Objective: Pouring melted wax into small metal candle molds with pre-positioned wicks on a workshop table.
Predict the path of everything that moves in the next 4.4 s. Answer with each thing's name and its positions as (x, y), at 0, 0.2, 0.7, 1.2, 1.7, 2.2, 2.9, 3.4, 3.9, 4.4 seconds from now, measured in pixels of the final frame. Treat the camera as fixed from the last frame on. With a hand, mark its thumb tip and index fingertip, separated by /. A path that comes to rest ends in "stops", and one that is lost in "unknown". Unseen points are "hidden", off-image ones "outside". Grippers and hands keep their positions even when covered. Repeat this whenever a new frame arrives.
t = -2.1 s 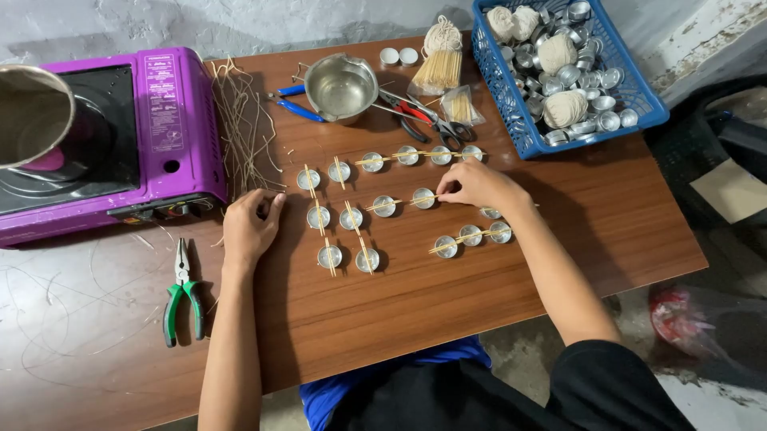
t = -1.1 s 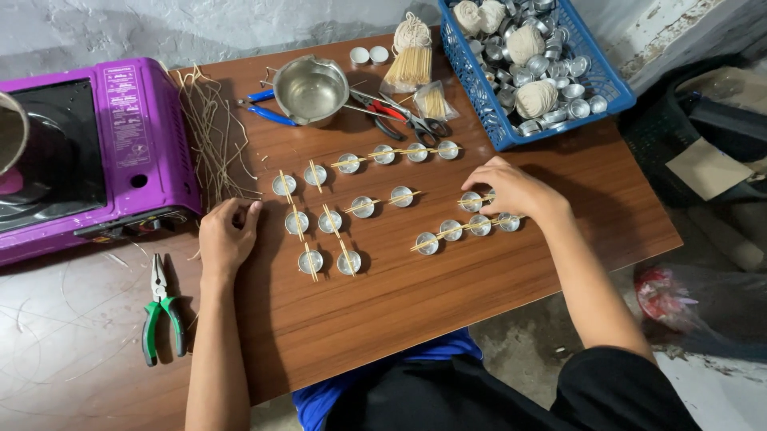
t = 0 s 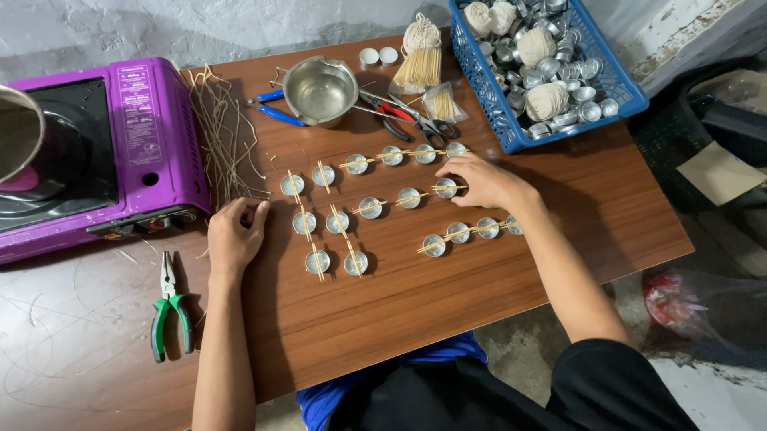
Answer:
small metal candle mold with wick sticks: (505, 201) (505, 201) (505, 201) (505, 201) (505, 201) (505, 201) (501, 195) (495, 195) (488, 183) (483, 180)
right hand: (454, 202)/(441, 178) (465, 194)/(459, 180) (464, 187)/(461, 185) (463, 189)/(460, 184) (464, 188)/(462, 185) (498, 198)/(490, 184) (509, 214)/(504, 193) (500, 201)/(496, 185) (488, 197)/(482, 174) (484, 196)/(477, 173)

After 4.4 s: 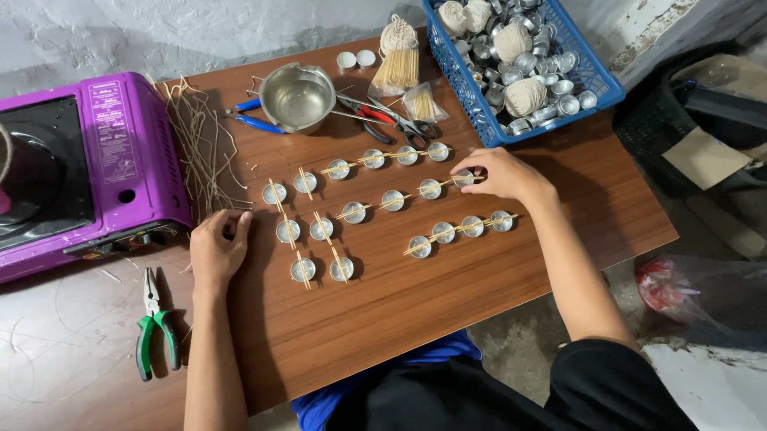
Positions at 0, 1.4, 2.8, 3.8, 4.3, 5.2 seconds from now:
small metal candle mold with wick sticks: (419, 247) (419, 247) (372, 249) stops
small metal candle mold with wick sticks: (443, 232) (443, 232) hidden (408, 234) (402, 235) (402, 235)
small metal candle mold with wick sticks: (472, 226) (472, 226) (472, 226) (472, 226) (472, 226) (440, 222)
right hand: (464, 194)/(457, 172) (495, 184)/(490, 175) (383, 266)/(370, 234) (413, 251)/(406, 227) (448, 243)/(440, 207) (444, 239)/(441, 216)

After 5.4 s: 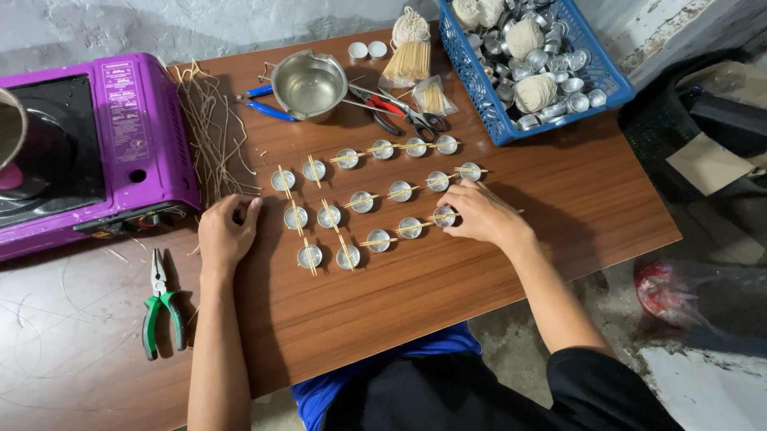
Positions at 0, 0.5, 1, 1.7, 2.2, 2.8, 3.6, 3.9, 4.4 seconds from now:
small metal candle mold with wick sticks: hidden (509, 214) (504, 214) (476, 206) stops
right hand: (447, 233)/(444, 209) (510, 229)/(508, 191) (512, 232)/(508, 207) (481, 211)/(479, 178) (443, 188)/(441, 175) (437, 188)/(436, 180) (439, 186)/(442, 183) (438, 189)/(439, 182) (451, 177)/(448, 170)

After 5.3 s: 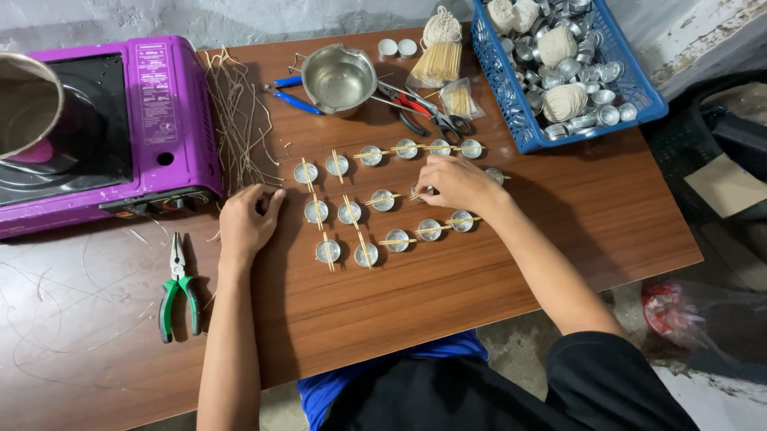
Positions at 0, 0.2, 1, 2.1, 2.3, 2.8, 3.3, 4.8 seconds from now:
steel wax pouring pot: (339, 79) (339, 79) (339, 79) (371, 89) (373, 100) (377, 107) (378, 109) (381, 91)
right hand: (424, 199)/(425, 194) (423, 197)/(424, 193) (404, 105)/(417, 73) (411, 118)/(421, 115) (414, 126)/(422, 123) (421, 130)/(427, 126) (420, 132)/(426, 129) (419, 122)/(429, 120)

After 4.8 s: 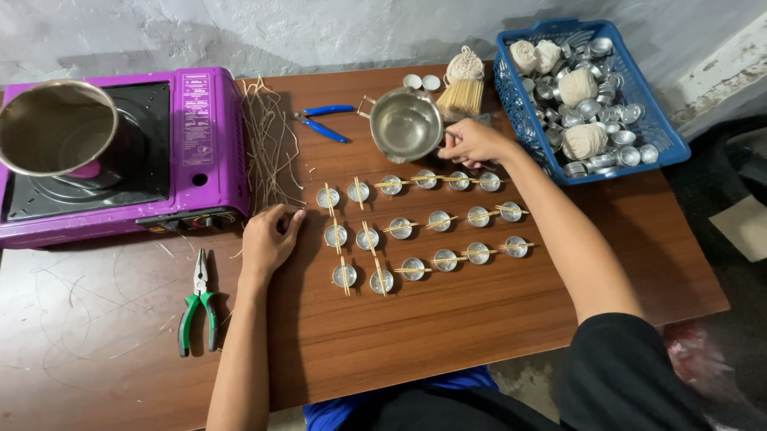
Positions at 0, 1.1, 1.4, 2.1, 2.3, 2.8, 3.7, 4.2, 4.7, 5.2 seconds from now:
steel wax pouring pot: (405, 125) (462, 132) (463, 131) (464, 134) (463, 134) (473, 125) (517, 151) (471, 172) (430, 186) (430, 185)
right hand: (440, 155)/(449, 153) (490, 165)/(501, 166) (490, 165)/(502, 164) (490, 167)/(502, 167) (490, 167)/(502, 168) (495, 160)/(509, 163) (533, 192)/(544, 200) (496, 211)/(511, 217) (456, 222)/(472, 223) (460, 222)/(474, 222)

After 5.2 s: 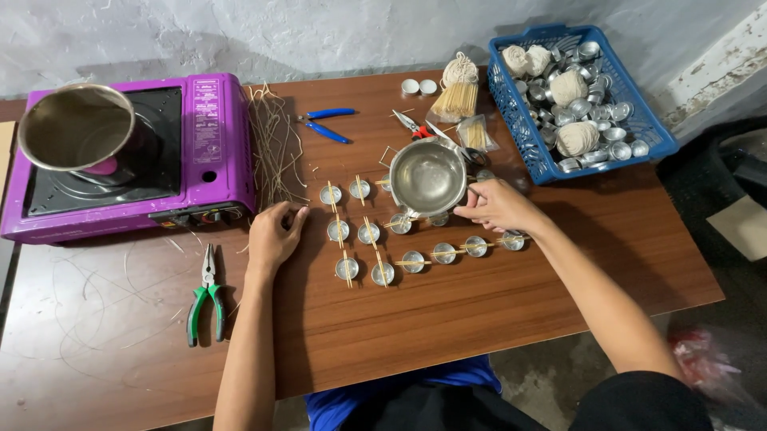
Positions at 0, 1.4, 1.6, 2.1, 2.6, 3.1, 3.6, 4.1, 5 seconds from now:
steel wax pouring pot: (428, 177) (442, 215) (443, 212) (443, 211) (444, 210) (473, 203) (479, 201) (486, 199) (525, 179)
left hand: (307, 211)/(301, 213) (308, 211)/(297, 219) (308, 211)/(296, 221) (307, 211)/(297, 219) (308, 212)/(297, 219) (308, 212)/(299, 216) (308, 210)/(300, 215) (308, 211)/(300, 217) (445, 228)/(430, 194)
right hand: (458, 214)/(470, 214) (473, 251)/(485, 251) (472, 248)/(485, 248) (474, 247)/(485, 248) (475, 246)/(486, 246) (501, 245)/(511, 245) (507, 245)/(518, 245) (512, 243)/(524, 244) (551, 225)/(562, 234)

